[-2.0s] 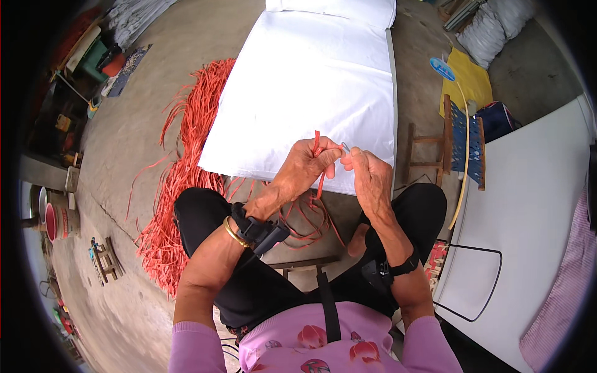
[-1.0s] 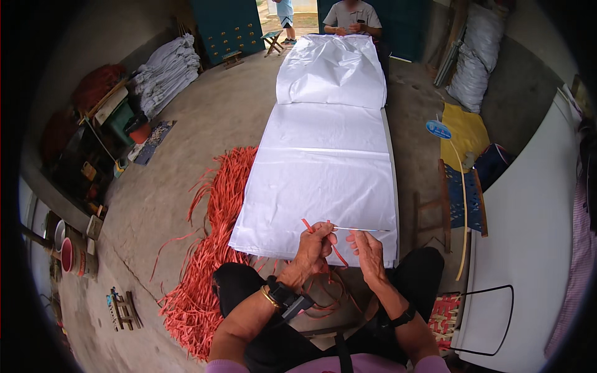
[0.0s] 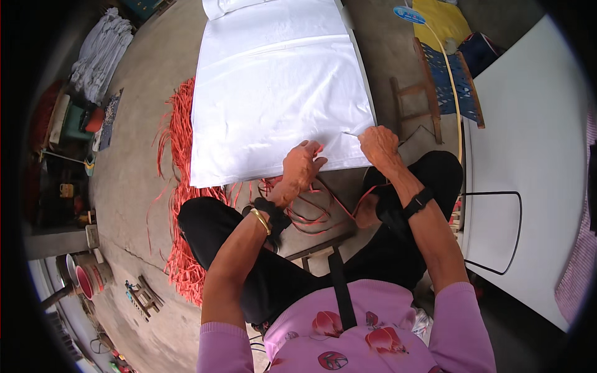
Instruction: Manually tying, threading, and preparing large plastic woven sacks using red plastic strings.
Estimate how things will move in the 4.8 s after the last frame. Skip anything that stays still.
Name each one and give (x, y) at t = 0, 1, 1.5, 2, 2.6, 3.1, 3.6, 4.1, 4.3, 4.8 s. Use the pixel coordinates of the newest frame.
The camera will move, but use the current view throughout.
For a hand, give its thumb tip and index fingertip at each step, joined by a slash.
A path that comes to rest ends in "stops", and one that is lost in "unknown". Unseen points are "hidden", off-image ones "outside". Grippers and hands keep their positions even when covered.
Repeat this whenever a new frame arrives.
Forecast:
long metal needle: (353, 134) (344, 100) (298, 105) (312, 121) (319, 127) (288, 108) (274, 120) (275, 119) (274, 114) (273, 122)
white woven sack: (278, 93) (273, 80) (264, 84) (261, 85) (269, 87) (256, 84) (257, 85) (257, 77) stops
single red plastic string: (362, 198) (355, 188) (343, 187) (350, 185) (351, 187) (330, 165) (335, 173) (323, 168) stops
small bunch of red plastic strings: (303, 205) (308, 208) (306, 205) (303, 205) (300, 202) (290, 206) (291, 208) (283, 204) (292, 208) (287, 203)
left hand: (322, 158)/(317, 151) (308, 117)/(304, 114) (297, 118)/(299, 131) (289, 125)/(282, 131) (276, 144)/(275, 134) (270, 136)/(265, 128) (291, 139)/(289, 135) (249, 136)/(238, 127) (295, 155)/(286, 153) (236, 139)/(246, 143)
right hand: (361, 137)/(369, 141) (355, 117)/(361, 110) (310, 129)/(313, 119) (328, 124)/(345, 132) (328, 122)/(350, 130) (300, 110)/(324, 128) (288, 112)/(309, 132) (286, 117)/(315, 128) (287, 114)/(315, 128) (287, 120)/(316, 129)

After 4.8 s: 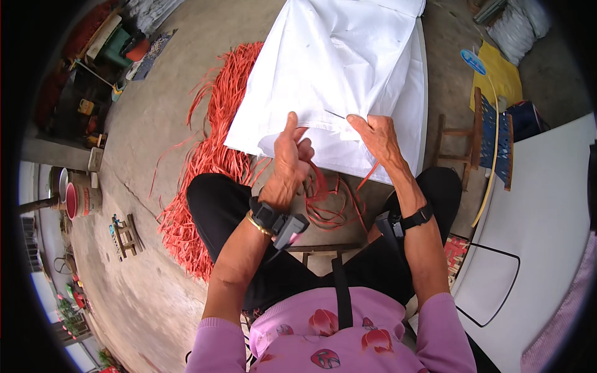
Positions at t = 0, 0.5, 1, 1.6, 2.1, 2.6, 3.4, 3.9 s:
long metal needle: (337, 115) (329, 113) (321, 111) (322, 112) (322, 113) (334, 105) (321, 101) hidden
small bunch of red plastic strings: (322, 196) (332, 188) (331, 191) (333, 193) (332, 194) (328, 198) stops
left hand: (296, 116)/(303, 124) (306, 114)/(334, 123) (332, 114)/(341, 128) (320, 114)/(323, 129) (329, 114)/(344, 134) (319, 126)/(311, 124) (334, 119)/(324, 104) (322, 133)/(321, 125)
right hand: (351, 119)/(374, 138) (346, 119)/(361, 131) (329, 116)/(356, 128) (338, 122)/(366, 129) (334, 114)/(353, 129) (347, 108)/(366, 124) (339, 102)/(354, 129) (347, 114)/(366, 129)

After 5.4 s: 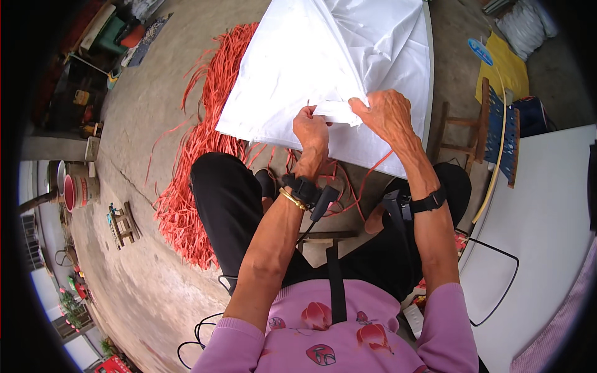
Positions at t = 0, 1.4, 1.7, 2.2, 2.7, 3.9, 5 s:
long metal needle: hidden (354, 96) (354, 105) (362, 99) (410, 94) (496, 199) hidden
white woven sack: (325, 54) outside outside (344, 5) (346, 19) (372, 18) outside
single red plastic string: (374, 168) (365, 97) (361, 104) (357, 85) (392, 79) (368, 142) (368, 142)
small bunch of red plastic strings: (334, 186) (316, 173) (319, 175) (326, 164) (329, 170) (310, 159) (311, 171)
long bamboo stick: (504, 140) (504, 140) (504, 140) (504, 140) (504, 140) (508, 143) (487, 32)
left hand: (320, 115)/(322, 108) (317, 75)/(324, 79) (318, 64)/(324, 79) (333, 69)/(337, 72) (326, 83)/(333, 84) (281, 72)/(283, 71) (287, 65)/(289, 68)
right hand: (359, 103)/(379, 114) (345, 109)/(346, 112) (350, 112)/(353, 115) (361, 102)/(358, 105) (409, 83)/(393, 93) (488, 202)/(487, 204) (495, 118)/(495, 126)

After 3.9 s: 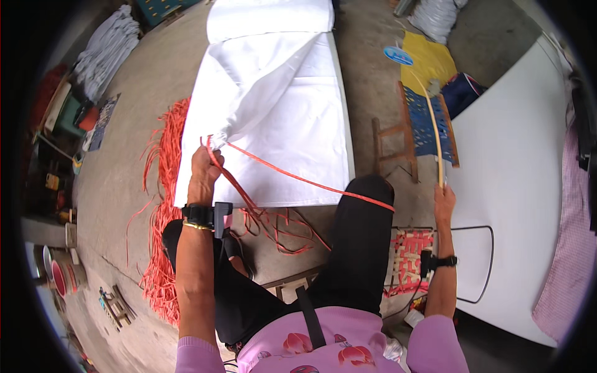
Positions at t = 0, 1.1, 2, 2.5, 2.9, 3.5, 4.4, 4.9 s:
long metal needle: (446, 181) hidden (275, 189) (310, 173) (292, 183) (281, 192) (292, 166) (293, 165)
white woven sack: (257, 76) (270, 22) stops
single red plastic string: hidden hidden (267, 208) (306, 184) (281, 182) (262, 189) (274, 209) (274, 208)
small bunch of red plastic strings: (257, 210) (255, 219) (263, 224) (234, 217) (273, 222) (252, 221) (271, 231) (269, 232)
long bamboo stick: (435, 126) (376, 36) (424, 133) stops
left hand: (212, 140)/(213, 138) (212, 134)/(215, 136) (211, 121)/(232, 125) (181, 127)/(193, 133) (267, 157)/(275, 159) (235, 141)/(242, 141) (284, 172)/(285, 178) (281, 173)/(284, 179)
right hand: (439, 187)/(439, 189) (408, 110)/(411, 117) (263, 198)/(269, 192) (301, 182)/(304, 191) (286, 191)/(289, 200) (281, 198)/(286, 209) (301, 170)/(300, 174) (302, 169)/(299, 176)

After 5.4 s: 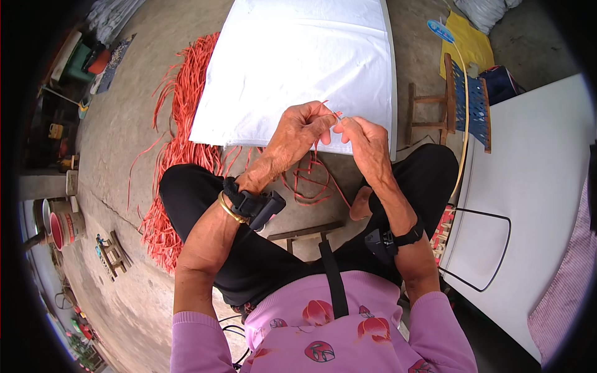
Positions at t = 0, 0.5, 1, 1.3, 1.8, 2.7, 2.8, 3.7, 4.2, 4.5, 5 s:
long metal needle: (340, 117) (346, 112) (368, 127) (363, 130) (364, 113) (351, 97) (341, 96) (334, 115) (337, 114) (330, 118) (312, 96)
white woven sack: (298, 63) (298, 63) (298, 63) (305, 77) (307, 74) (323, 55) (319, 56) (309, 56) (308, 58) (302, 58) (300, 57)
single red plastic string: (315, 151) (326, 134) (391, 185) (377, 182) (374, 180) (356, 187) (355, 186) (358, 188) (378, 176) (376, 175) (355, 159)
small bunch of red plastic strings: (306, 182) (304, 181) (306, 180) (311, 180) (311, 178) (327, 182) (327, 182) (323, 179) (318, 178) stops
left hand: (333, 118)/(333, 125) (309, 97)/(313, 102) (323, 114)/(322, 114) (334, 146)/(328, 137) (331, 129)/(327, 128) (336, 93)/(326, 104) (332, 91)/(329, 104) (316, 117)/(312, 116) (299, 118)/(299, 113) (293, 114)/(292, 111) (318, 111)/(310, 104)
right hand: (347, 121)/(340, 131) (347, 119)/(345, 119) (377, 126)/(385, 138) (372, 134)/(381, 140) (365, 129)/(379, 132) (362, 115)/(369, 106) (350, 115)/(355, 105) (347, 119)/(361, 132) (355, 116)/(368, 129) (347, 118)/(363, 129) (329, 95)/(339, 120)

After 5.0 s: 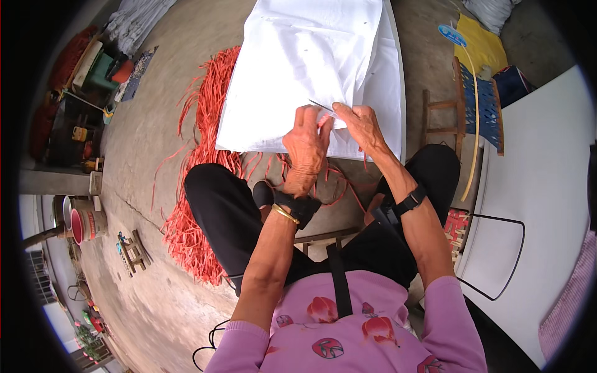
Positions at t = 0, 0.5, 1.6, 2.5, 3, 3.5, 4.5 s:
long metal needle: (322, 105) (331, 104) (316, 118) (302, 99) (302, 115) (299, 93) (298, 104)
white woven sack: (306, 70) (306, 69) (301, 69) (288, 67) (292, 68) (294, 62) (293, 72)
single red plastic string: (365, 163) (371, 159) (374, 173) (346, 150) (355, 155) (347, 149) (352, 150)
small bunch of red plastic strings: (328, 185) (328, 187) (321, 182) (283, 165) (309, 178) (321, 175) (319, 174)
left hand: (328, 119)/(320, 113) (325, 132)/(318, 124) (305, 118)/(302, 117) (324, 113)/(321, 114) (275, 124)/(273, 118) (312, 116)/(307, 104) (313, 130)/(301, 116)
right hand: (337, 103)/(349, 127) (342, 105)/(348, 122) (319, 114)/(341, 127) (324, 90)/(330, 120) (312, 112)/(342, 120) (316, 87)/(329, 113) (311, 103)/(331, 117)

